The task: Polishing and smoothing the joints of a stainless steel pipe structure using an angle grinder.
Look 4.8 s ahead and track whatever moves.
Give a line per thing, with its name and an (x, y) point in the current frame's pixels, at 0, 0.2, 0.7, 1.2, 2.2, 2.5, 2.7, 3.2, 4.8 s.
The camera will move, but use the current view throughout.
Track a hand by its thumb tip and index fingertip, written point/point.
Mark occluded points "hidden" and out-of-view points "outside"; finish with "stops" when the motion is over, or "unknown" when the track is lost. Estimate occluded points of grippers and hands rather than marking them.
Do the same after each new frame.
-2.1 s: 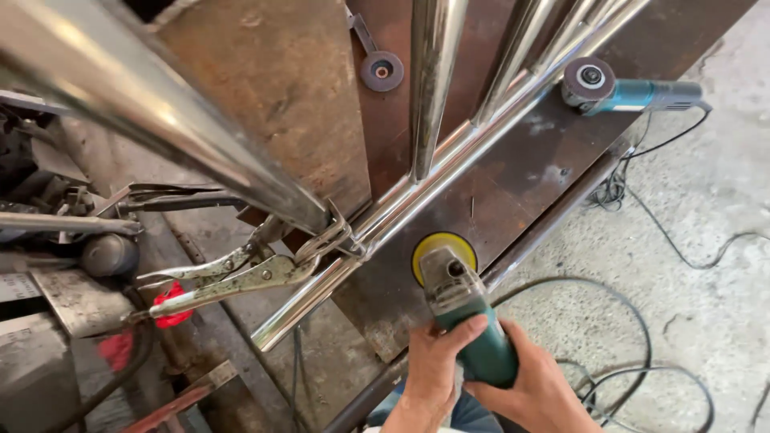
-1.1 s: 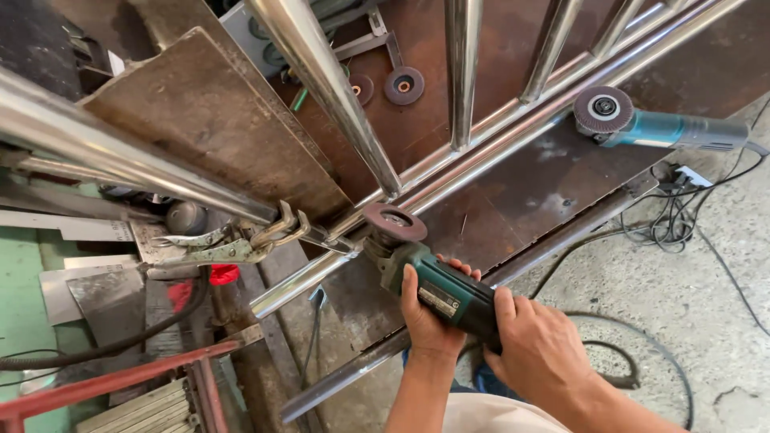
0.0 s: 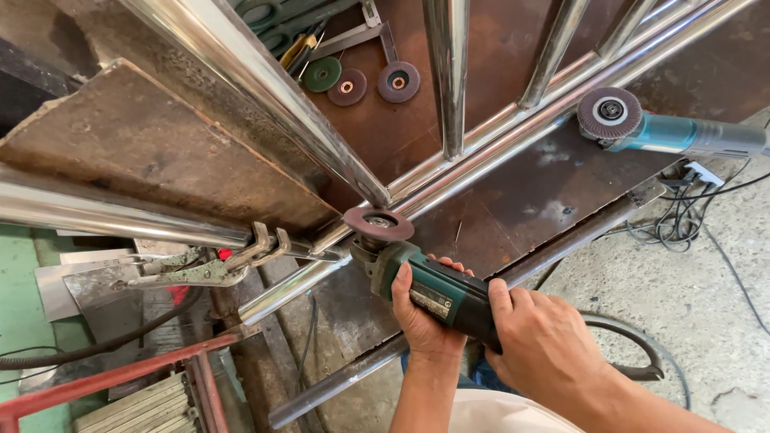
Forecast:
green angle grinder with yellow backing pad: (431, 286) (430, 287) (442, 286) (444, 282) (430, 313) (412, 309) (405, 307) (397, 312) (388, 329)
left hand: (402, 269)/(427, 261) (402, 270)/(426, 261) (414, 271)/(440, 261) (416, 268)/(447, 255) (449, 333)/(443, 312) (425, 338)/(417, 309) (417, 335)/(412, 310) (409, 334)/(402, 311) (392, 343)/(400, 311)
right hand: (494, 338)/(504, 298) (496, 338)/(503, 296) (513, 340)/(520, 293) (529, 333)/(534, 288) (446, 366)/(432, 361) (424, 360)/(408, 346) (413, 358)/(399, 345) (401, 364)/(390, 343) (393, 412)/(383, 402)

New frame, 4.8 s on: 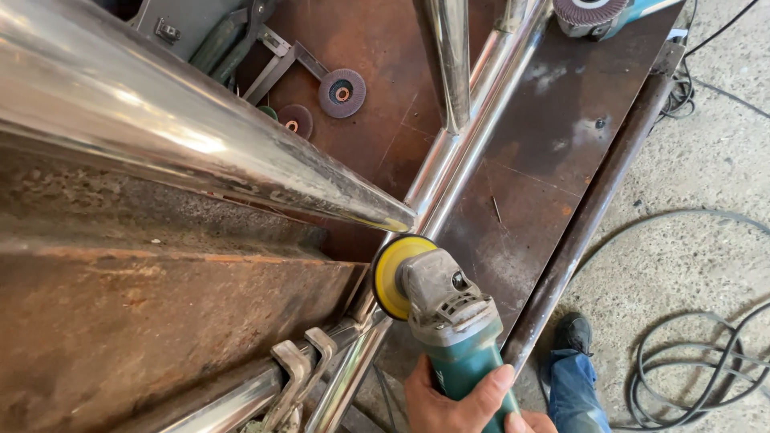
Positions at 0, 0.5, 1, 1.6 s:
green angle grinder with yellow backing pad: (461, 349) (536, 389) (580, 391) (579, 354)
left hand: (502, 381)/(480, 336) (573, 423)/(552, 362) outside/(592, 416) (631, 421)/(566, 338)

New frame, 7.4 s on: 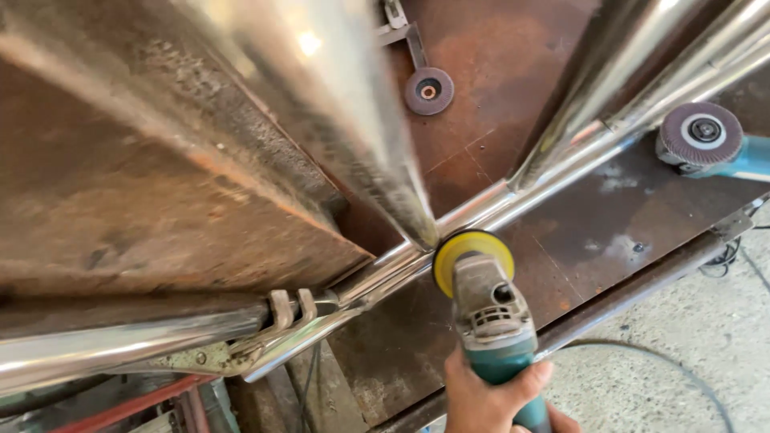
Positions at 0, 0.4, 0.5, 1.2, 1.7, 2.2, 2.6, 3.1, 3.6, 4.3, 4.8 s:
green angle grinder with yellow backing pad: (498, 349) (448, 374) (439, 379) (450, 387) (456, 383) (462, 375) (491, 402) outside (603, 400) (516, 384) (515, 382)
left hand: (540, 377)/(520, 339) (502, 395)/(455, 355) (500, 398)/(463, 356) (512, 423)/(492, 385) (510, 425)/(499, 393) (513, 414)/(503, 380) outside/(525, 402) outside/(571, 417) outside/(580, 421) (519, 402)/(517, 376) (520, 395)/(520, 369)

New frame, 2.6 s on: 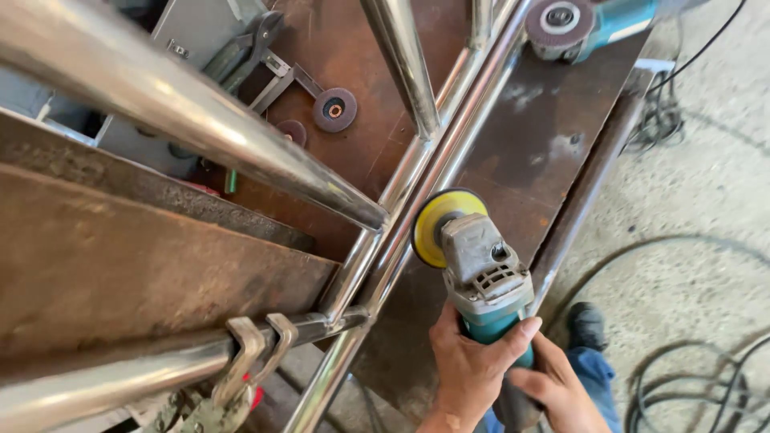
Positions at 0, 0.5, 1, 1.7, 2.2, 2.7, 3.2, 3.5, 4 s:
green angle grinder with yellow backing pad: (493, 319) (561, 302) (564, 255) (489, 289) (488, 288) (486, 282) (485, 274) (488, 273) (476, 315)
left hand: (529, 329)/(501, 297) (589, 313)/(553, 286) (619, 338)/(563, 285) (488, 298)/(488, 282) (486, 293)/(486, 275) (477, 290)/(485, 270) (478, 282)/(485, 263) (485, 283)/(489, 271) (482, 319)/(476, 307)
right hand: (522, 379)/(515, 332) (578, 362)/(539, 287) (559, 296)/(529, 258) (475, 312)/(479, 290) (475, 310)/(479, 288) (471, 307)/(477, 279) (472, 300)/(475, 274) (473, 301)/(479, 284) (472, 339)/(470, 318)

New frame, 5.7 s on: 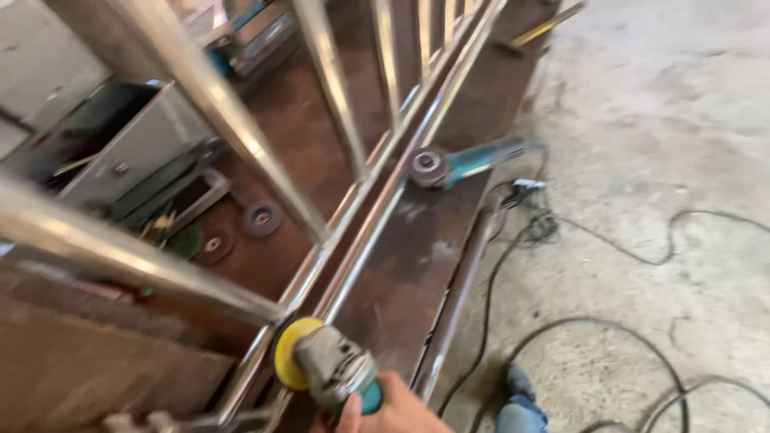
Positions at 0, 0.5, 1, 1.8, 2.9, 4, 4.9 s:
green angle grinder with yellow backing pad: (351, 391) (370, 368) (365, 381) (371, 362) (366, 323) (377, 330) (383, 317)
left hand: (355, 419)/(345, 392) (364, 378)/(371, 375) (351, 382)/(366, 377) (350, 367)/(372, 360) (343, 315)/(361, 325) (369, 324)/(373, 321) (378, 307)/(383, 313)
right hand: (352, 411)/(361, 394) (387, 359)/(387, 364) (373, 367)/(371, 389) (370, 355)/(369, 372) (364, 314)/(356, 327) (384, 317)/(370, 336) (395, 302)/(376, 333)

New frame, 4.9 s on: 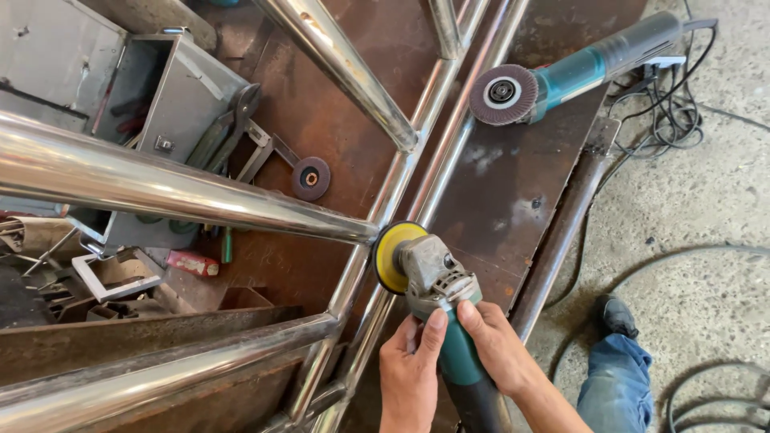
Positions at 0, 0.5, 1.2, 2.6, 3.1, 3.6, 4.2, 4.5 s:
green angle grinder with yellow backing pad: (450, 319) (453, 318) (447, 330) (417, 346) (431, 345) (444, 340) (454, 327) (455, 312)
left hand: (442, 319)/(449, 315) (446, 319)/(457, 322) (440, 334)/(447, 335) unknown
right hand: (462, 302)/(444, 327) (465, 301)/(449, 329) (461, 313)/(444, 340) (419, 348)/(410, 326) (438, 350)/(424, 330) (452, 343)/(433, 320) (463, 321)/(448, 323) (455, 310)/(449, 303)

